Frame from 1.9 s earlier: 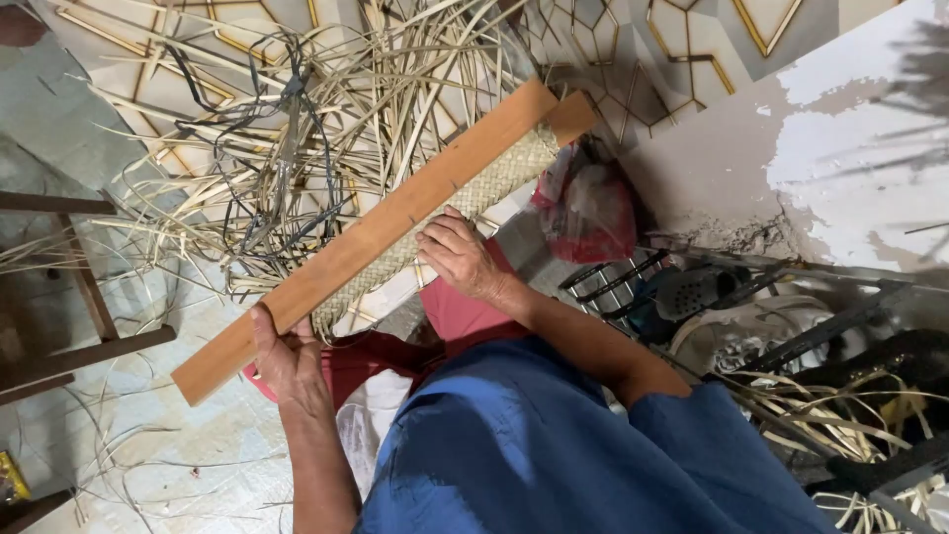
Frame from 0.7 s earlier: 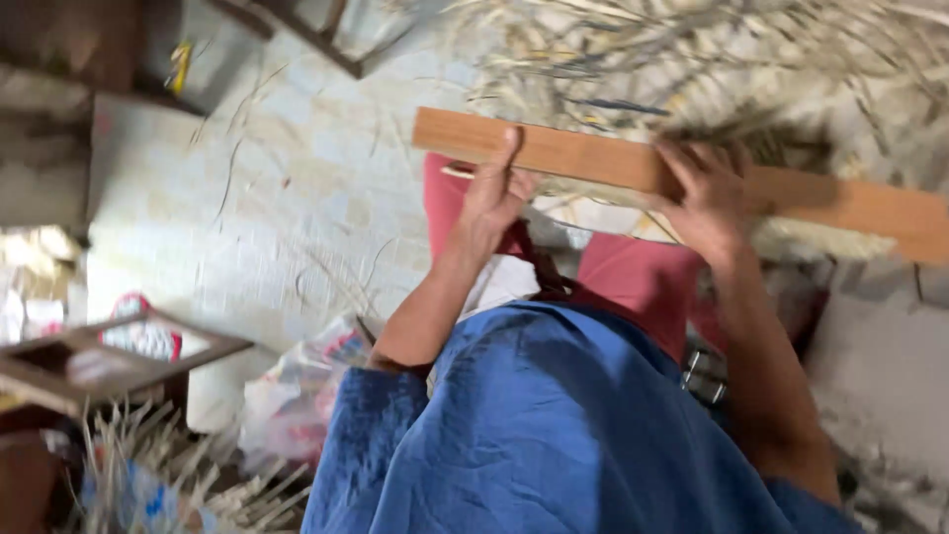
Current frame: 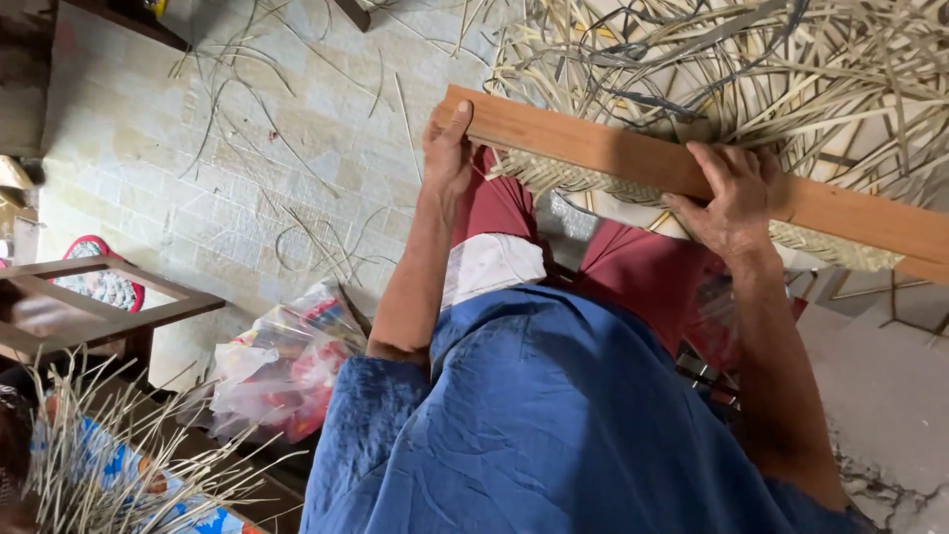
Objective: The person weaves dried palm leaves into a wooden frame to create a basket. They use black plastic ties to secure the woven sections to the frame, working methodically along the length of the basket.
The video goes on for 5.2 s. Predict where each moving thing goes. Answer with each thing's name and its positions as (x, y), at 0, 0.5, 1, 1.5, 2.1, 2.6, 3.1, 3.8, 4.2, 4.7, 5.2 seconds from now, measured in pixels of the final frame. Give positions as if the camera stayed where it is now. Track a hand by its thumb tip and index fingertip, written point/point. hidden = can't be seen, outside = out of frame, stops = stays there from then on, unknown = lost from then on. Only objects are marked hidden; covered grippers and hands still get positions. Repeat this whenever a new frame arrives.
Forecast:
long orange wooden slat: (709, 178) (716, 179) (743, 189) (702, 187) (721, 194) (710, 190) (712, 195) (734, 174) (732, 159) (735, 157) (728, 193)
brown wooden backing slat: (814, 212) (814, 212) (814, 212) (814, 212) (814, 212) (814, 212) (814, 212) (814, 212) (803, 208) (811, 205) (774, 217)
woven palm leaf mat: (690, 211) (690, 211) (690, 211) (690, 211) (690, 211) (690, 211) (690, 211) (725, 208) (722, 200) (724, 196) (694, 209)
left hand: (467, 104)/(461, 105) (486, 113)/(472, 86) (541, 86)/(518, 61) (658, 200)/(677, 160) (675, 209)/(693, 161) (678, 199)/(694, 160) (672, 205)/(677, 147) (677, 190)/(675, 135) (677, 182)/(666, 129) (681, 190)/(674, 129) (676, 210)/(679, 151)
right hand: (666, 198)/(692, 146) (667, 200)/(708, 158) (668, 202)/(715, 156) (677, 194)/(713, 159) outside outside/(947, 263) outside (849, 234)/(881, 234) (811, 216)/(852, 195) (756, 223)/(780, 202) (758, 229)/(773, 224)

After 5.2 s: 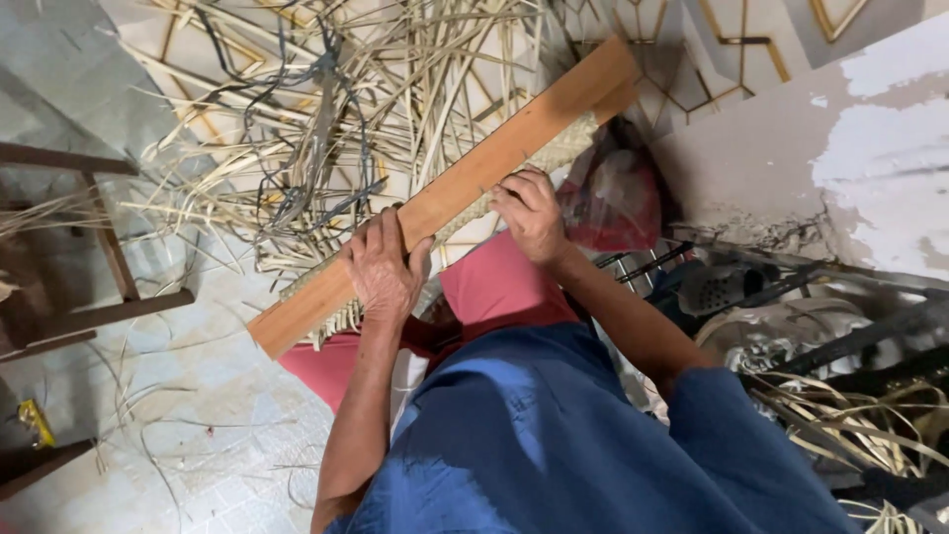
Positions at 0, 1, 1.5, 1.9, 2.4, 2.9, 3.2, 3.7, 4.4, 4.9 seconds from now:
long orange wooden slat: (445, 200) (448, 207) (516, 180) (468, 204) (443, 206) (466, 196) (473, 199) stops
woven palm leaf mat: (452, 220) (447, 225) (507, 192) (472, 221) (468, 215) (478, 213) (476, 214) (479, 208) stops
black plastic tie: hidden hidden hidden hidden hidden hidden (289, 189) (289, 189) (285, 151) (262, 146)
left hand: (434, 241)/(389, 208) (434, 249)/(398, 211) (475, 227)/(441, 194) (316, 295)/(290, 292) (231, 306)/(262, 330) (279, 291)/(253, 279) (391, 224)/(382, 224) (351, 223)/(352, 214) (275, 160)/(285, 181) (249, 158)/(256, 182)
right hand: (486, 202)/(490, 189) (482, 217)/(463, 166) (482, 183)/(490, 164) (441, 173)/(463, 185) (423, 165)/(456, 182) (417, 173)/(441, 181) (421, 175)/(442, 182) (394, 192)/(413, 207) (395, 191)/(407, 199) (391, 192)/(406, 197)

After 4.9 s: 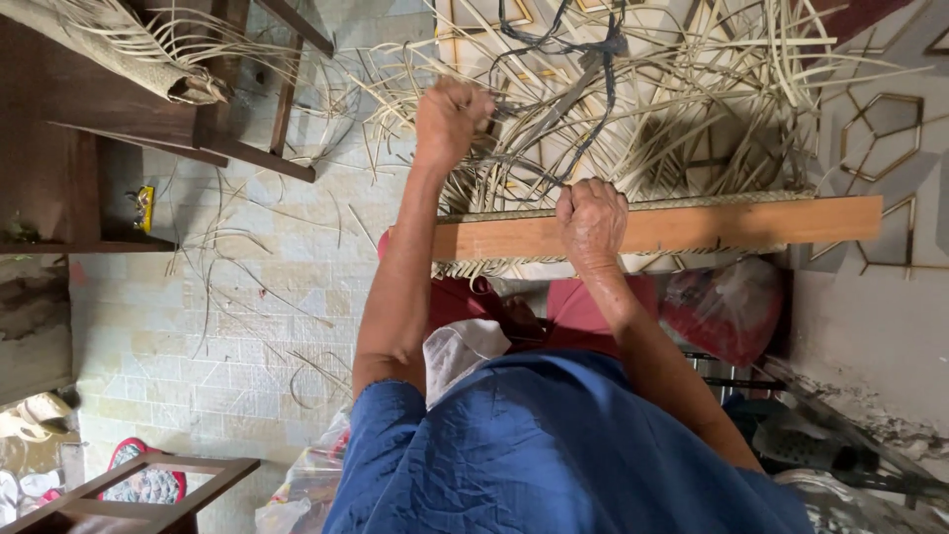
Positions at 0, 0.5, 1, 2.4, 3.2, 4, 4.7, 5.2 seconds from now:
long orange wooden slat: (638, 231) (634, 232) (633, 230) (615, 228) (615, 227) (612, 223) (625, 218) (604, 225)
woven palm leaf mat: (623, 242) (616, 246) (614, 240) (597, 243) (596, 243) (597, 238) (609, 233) (590, 239)
black plastic tie: (492, 96) (489, 189) (485, 308) (380, 286) (290, 314) (409, 273) (393, 288) (403, 294)
left hand: (482, 101)/(480, 124) (418, 4)/(424, 17) (480, 302)/(489, 304) (360, 228)/(362, 236) (209, 294)/(204, 310) (465, 268)/(471, 265) (433, 254)/(426, 249) (420, 227)/(413, 235)
right hand: (567, 190)/(576, 200) (565, 190)/(574, 206) (561, 192)/(571, 212) (567, 187)/(570, 199) (573, 181)/(580, 203) (569, 176)/(581, 194) (580, 174)/(592, 195) (567, 171)/(583, 196)

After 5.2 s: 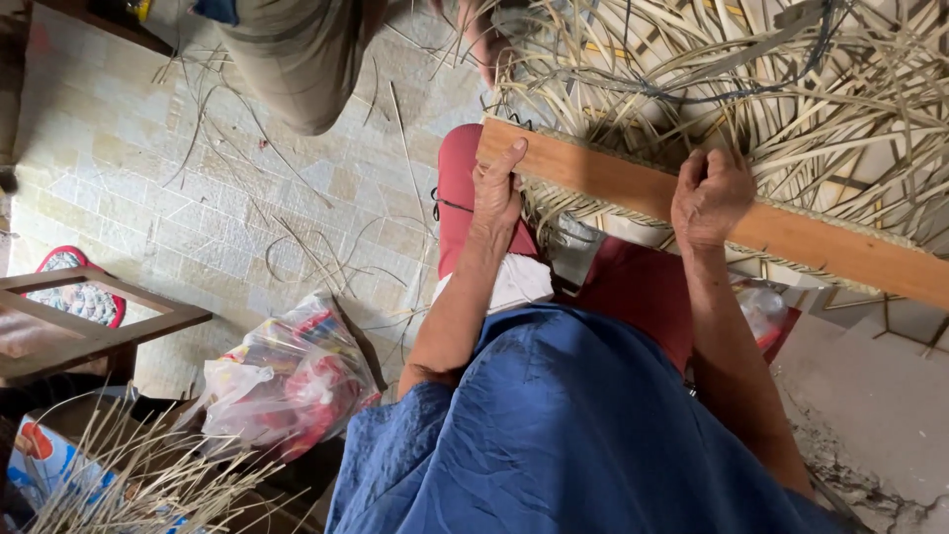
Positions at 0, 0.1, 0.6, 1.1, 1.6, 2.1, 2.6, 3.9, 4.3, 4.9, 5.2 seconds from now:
long orange wooden slat: (724, 214) (722, 211) (721, 216) (713, 211) (715, 211) (714, 212) (704, 208) (712, 207) stops
black plastic tie: (467, 208) (465, 208) (462, 213) (459, 210) (459, 210) (458, 211) (503, 171) (514, 144) (530, 122) (536, 118) (526, 125)
left hand: (526, 141)/(512, 147) (526, 136)/(508, 152) (526, 146)/(510, 148) (533, 152)/(509, 137) (536, 158)/(521, 135) (535, 155)/(522, 127) (480, 189)/(486, 204) (504, 175)/(508, 182) (523, 139)/(521, 150) (528, 116)/(532, 126) (524, 120)/(524, 133)
right hand: (699, 141)/(701, 175) (700, 144)/(701, 174) (540, 117)/(540, 112) (520, 132)/(534, 129) (522, 131)/(534, 123) (531, 126)/(531, 122) (540, 116)/(546, 129) (540, 118)/(545, 130) (528, 131)/(532, 136) (524, 142)/(538, 153) (527, 142)/(535, 153)

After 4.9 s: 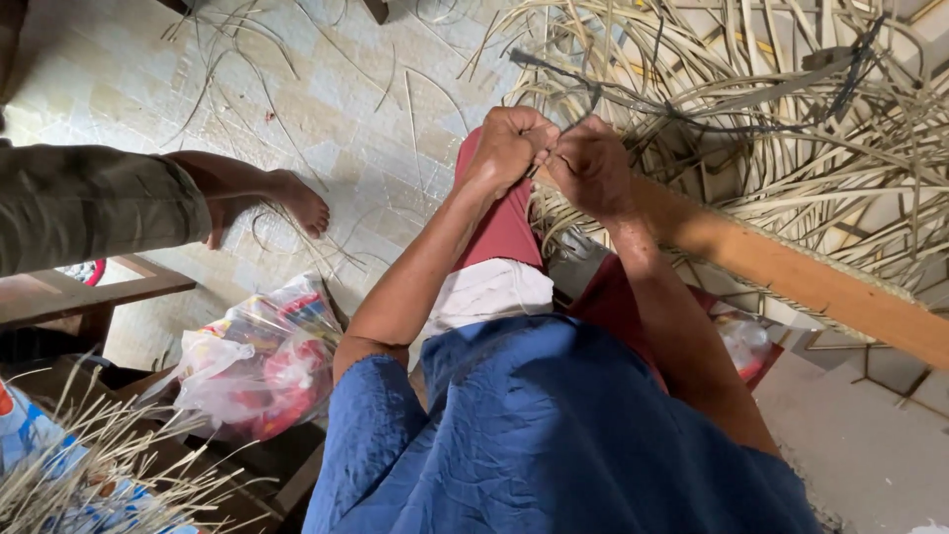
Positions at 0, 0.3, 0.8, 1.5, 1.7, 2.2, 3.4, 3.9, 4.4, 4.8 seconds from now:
black plastic tie: (560, 133) (550, 139) (549, 137) (532, 168) (531, 170) (539, 160) (538, 156) (550, 165) stops
left hand: (554, 131)/(556, 141) (551, 135)/(549, 147) (558, 149)/(550, 129) (486, 203)/(494, 214) (491, 199)/(500, 209) (542, 147)/(541, 149) (535, 173)/(537, 171) (535, 157)/(528, 174) (554, 175)/(544, 186) (546, 175)/(543, 171)
right hand: (545, 155)/(558, 168) (547, 155)/(554, 167) (555, 155)/(563, 167) (555, 136)/(545, 144) (565, 127)/(552, 142) (584, 121)/(560, 140) (576, 121)/(552, 136) (595, 116)/(584, 132) (634, 104)/(616, 116) (639, 100)/(617, 106)

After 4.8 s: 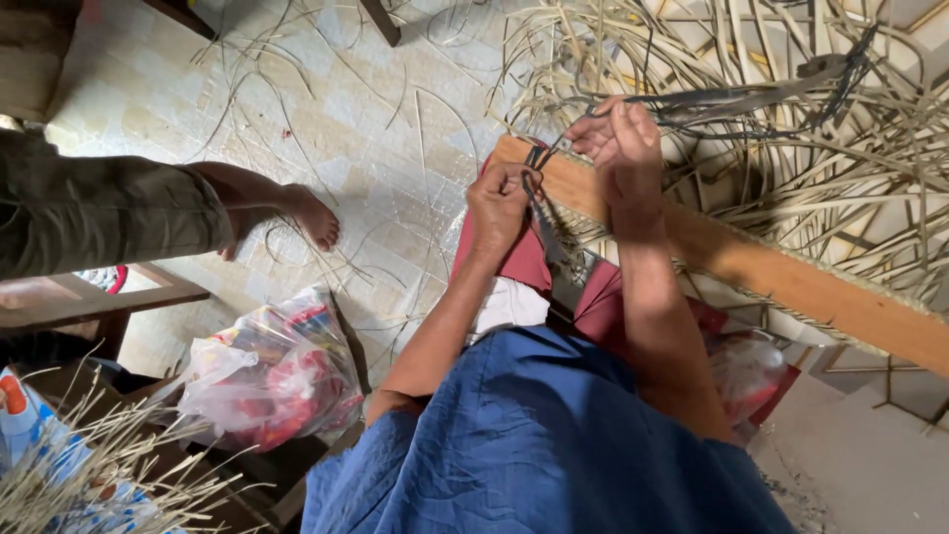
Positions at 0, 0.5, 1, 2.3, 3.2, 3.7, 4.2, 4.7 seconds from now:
black plastic tie: (535, 163) (522, 164) (527, 165) (541, 153) (531, 165) (535, 161) (540, 154) (534, 144)
left hand: (536, 177)/(533, 174) (531, 179)/(518, 175) (529, 176)/(522, 176) (535, 169)/(532, 173) (526, 189)/(512, 211) (522, 181)/(543, 184) (532, 181)/(541, 178) (545, 170)/(538, 158)
right hand: (623, 101)/(603, 108) (534, 169)/(524, 158) (536, 165)/(536, 164) (646, 126)/(631, 126) (562, 124)/(552, 137) (561, 112)/(569, 135) (553, 113)/(569, 136) (532, 143)/(548, 162)

